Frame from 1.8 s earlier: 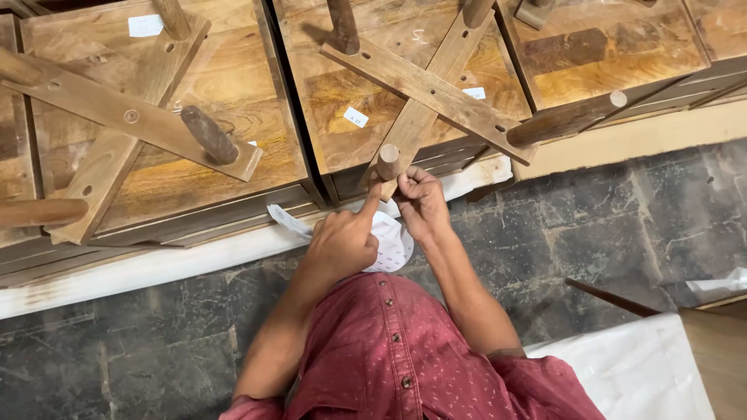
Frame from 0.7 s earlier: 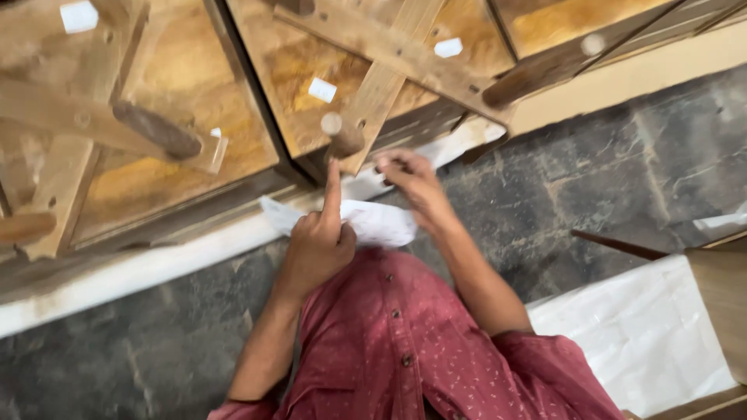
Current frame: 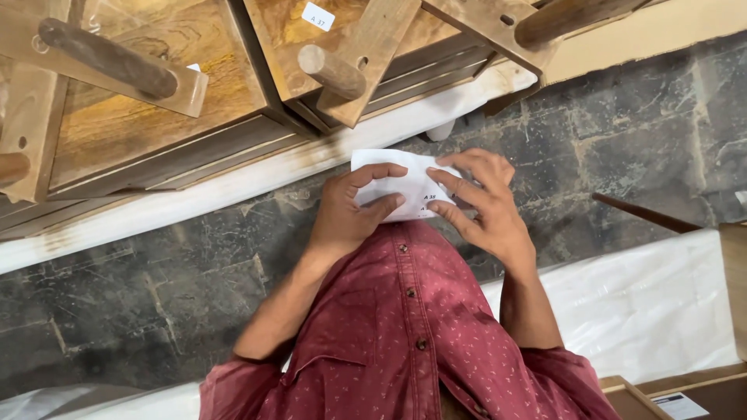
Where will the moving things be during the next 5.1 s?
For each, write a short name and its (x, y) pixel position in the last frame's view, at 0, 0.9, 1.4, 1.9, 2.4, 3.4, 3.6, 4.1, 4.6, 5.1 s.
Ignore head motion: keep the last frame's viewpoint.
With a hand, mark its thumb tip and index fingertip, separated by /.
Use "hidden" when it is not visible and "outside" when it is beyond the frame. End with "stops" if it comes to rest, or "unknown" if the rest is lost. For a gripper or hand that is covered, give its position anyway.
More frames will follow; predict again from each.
white sheet of printed labels: (406, 187) (423, 183) (432, 183) (433, 193) (430, 193) (427, 181) (423, 177) (419, 179) (415, 179) (411, 179)
left hand: (403, 199)/(402, 173) (400, 202)/(397, 176) (405, 206)/(408, 191) (402, 209)/(399, 182) (406, 214)/(402, 186) (400, 200)/(390, 170) (397, 195)/(387, 168) (394, 197)/(383, 169) stops
right hand: (430, 211)/(430, 175) (460, 201)/(480, 150) (473, 195)/(475, 170) (473, 201)/(478, 180) (468, 201)/(474, 184) (457, 187)/(464, 188) (498, 164)/(499, 164) (499, 46)/(496, 42) (508, 40)/(496, 33) (575, 72)/(529, 49)

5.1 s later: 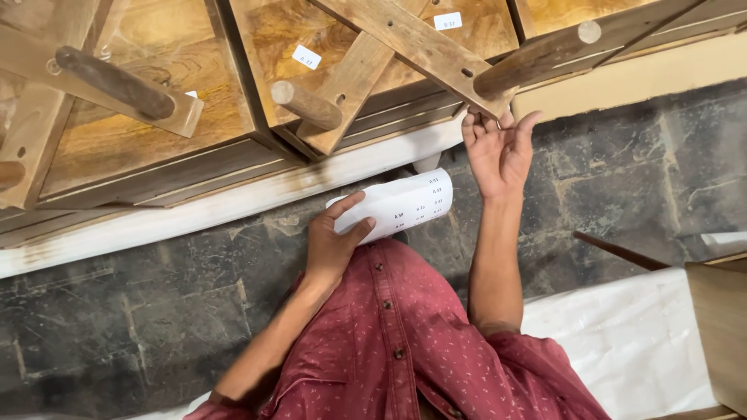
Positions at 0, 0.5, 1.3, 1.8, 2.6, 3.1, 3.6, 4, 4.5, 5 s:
white sheet of printed labels: (394, 205) (392, 208) (382, 211) (386, 213) (381, 212) (387, 212) (399, 209) (409, 210) (418, 210) (431, 219)
left hand: (374, 221)/(366, 194) (370, 223)/(362, 198) (361, 229)/(355, 201) (366, 231)/(361, 205) (358, 229)/(354, 203) (363, 227)/(362, 201) (375, 224)/(374, 198) (385, 222)/(384, 198) (393, 221)/(393, 198) (406, 226)/(408, 203)
right hand: (538, 112)/(498, 92) (500, 106)/(502, 91) (500, 92)/(507, 77) (508, 92)/(496, 87) (499, 96)/(497, 91) (505, 102)/(506, 101) (516, 112)/(524, 106) (529, 110)/(530, 105) (529, 128)/(538, 123) (554, 141)/(566, 136)

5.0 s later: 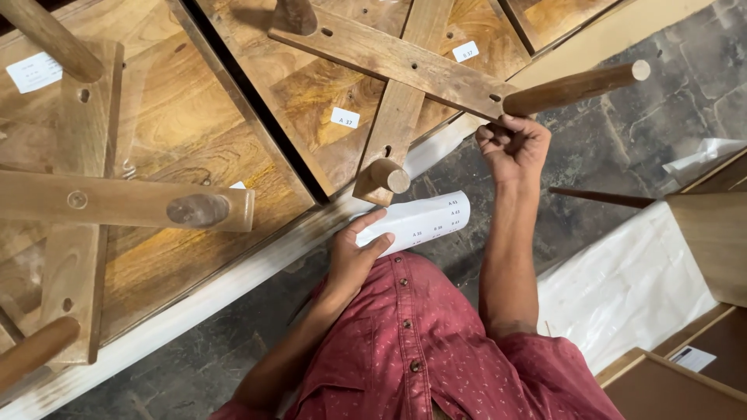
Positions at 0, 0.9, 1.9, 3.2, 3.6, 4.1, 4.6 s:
white sheet of printed labels: (413, 223) (456, 201) (488, 183) (444, 174) (438, 174) (442, 178) (443, 178)
left hand: (392, 236)/(387, 212) (434, 228)/(422, 195) (476, 200)/(484, 175) (445, 200)/(421, 180) (438, 198)/(415, 177) (439, 203)/(418, 178) (438, 204)/(419, 179)
right hand: (507, 122)/(517, 114) (504, 176)/(528, 145) (514, 194)/(516, 178) (364, 57)/(377, 41) (369, 39)/(380, 27) (378, 33)/(400, 37) (362, 53)/(377, 53)

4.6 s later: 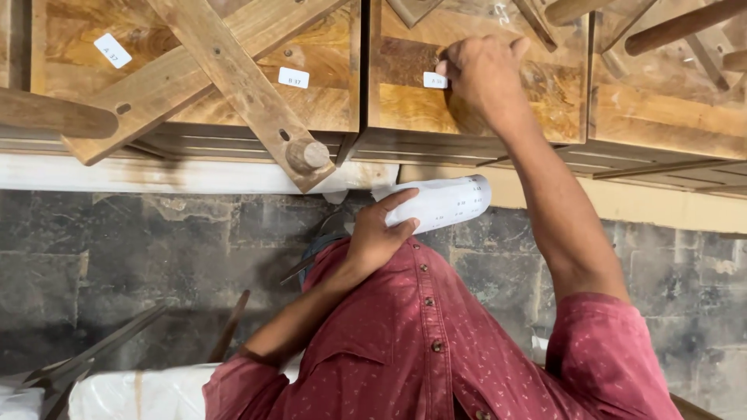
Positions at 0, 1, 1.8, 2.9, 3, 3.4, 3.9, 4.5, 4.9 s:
white sheet of printed labels: (435, 203) (455, 199) (453, 196) (440, 187) (436, 188) (437, 193) (440, 189) (435, 193) (431, 192)
wooden cross frame with legs: (525, 9) (525, 9) (525, 9) (525, 9) (525, 9) (525, 9) (525, 9) (525, 1) (509, 7)
small white sticker A 38: (435, 81) (483, 54) stops
small white sticker B 38: hidden hidden hidden (597, 61) (576, 73) (563, 80) (560, 82) (586, 66) (586, 66)
left hand: (417, 221)/(415, 192) (432, 216)/(433, 191) (432, 216)/(429, 188) (420, 210)/(414, 179) (418, 209)/(411, 181) (417, 213)/(412, 185) (420, 211)/(412, 182) (416, 218)/(410, 188) (411, 216)/(404, 187)
right hand: (445, 61)/(453, 72) (485, 213)/(489, 188) (479, 205)/(488, 195) (548, 71)/(572, 48) (549, 72)/(588, 51) (562, 70)/(556, 83) (550, 72)/(556, 88) outside (573, 64)/(581, 65)

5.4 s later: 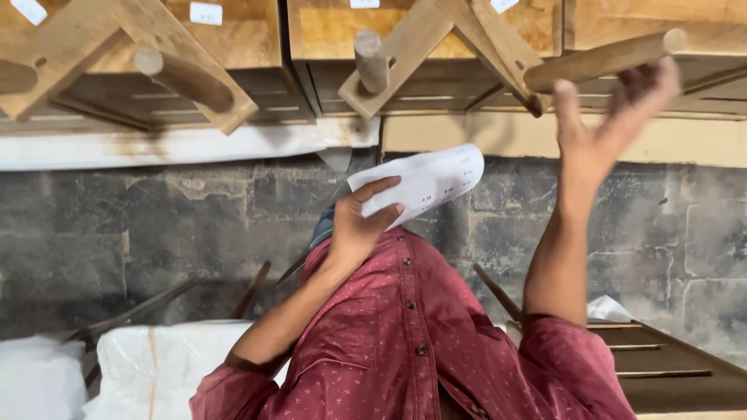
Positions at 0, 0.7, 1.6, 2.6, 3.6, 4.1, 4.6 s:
white sheet of printed labels: (420, 183) (428, 179) (468, 207) (461, 214) (413, 162) (412, 154) (391, 140)
wooden cross frame with legs: (461, 9) (461, 9) (461, 9) (461, 9) (583, 33) (567, 15) (568, 14)
left hand: (400, 207)/(397, 182) (404, 211)/(399, 181) (429, 235)/(436, 226) (432, 229)/(438, 209) (388, 189)/(431, 112) (396, 182)/(436, 98) (396, 182)/(445, 104)
right hand: (565, 85)/(645, 50) (452, 196)/(502, 135) (496, 225)/(505, 211) (491, 231)/(498, 216) (468, 110)/(460, 94) (440, 107)/(425, 91) (433, 109)/(422, 100)

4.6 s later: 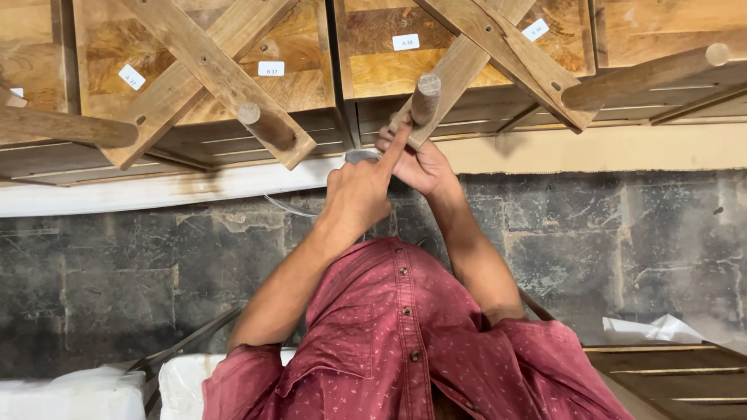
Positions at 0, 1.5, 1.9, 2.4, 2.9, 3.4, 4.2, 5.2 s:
white sheet of printed labels: (362, 159) (387, 189) (388, 190) (390, 191) (392, 203) (425, 205) (443, 213) (445, 213)
wooden cross frame with legs: (490, 27) (466, 32) (469, 33) (471, 28) (473, 32) (508, 55) stops
left hand: (374, 198)/(405, 121) (380, 190)/(399, 121) (381, 189)/(398, 122) (378, 189)/(400, 117) (369, 194)/(399, 120) (387, 205)/(408, 162) (405, 216)/(424, 175) (409, 211)/(411, 171)
right hand: (407, 129)/(397, 122) (438, 119)/(422, 111) (437, 120)/(425, 119) (436, 116)/(422, 114) (442, 124)/(441, 133) (457, 220)/(461, 195) (472, 222)/(476, 209) (531, 206)/(533, 217)

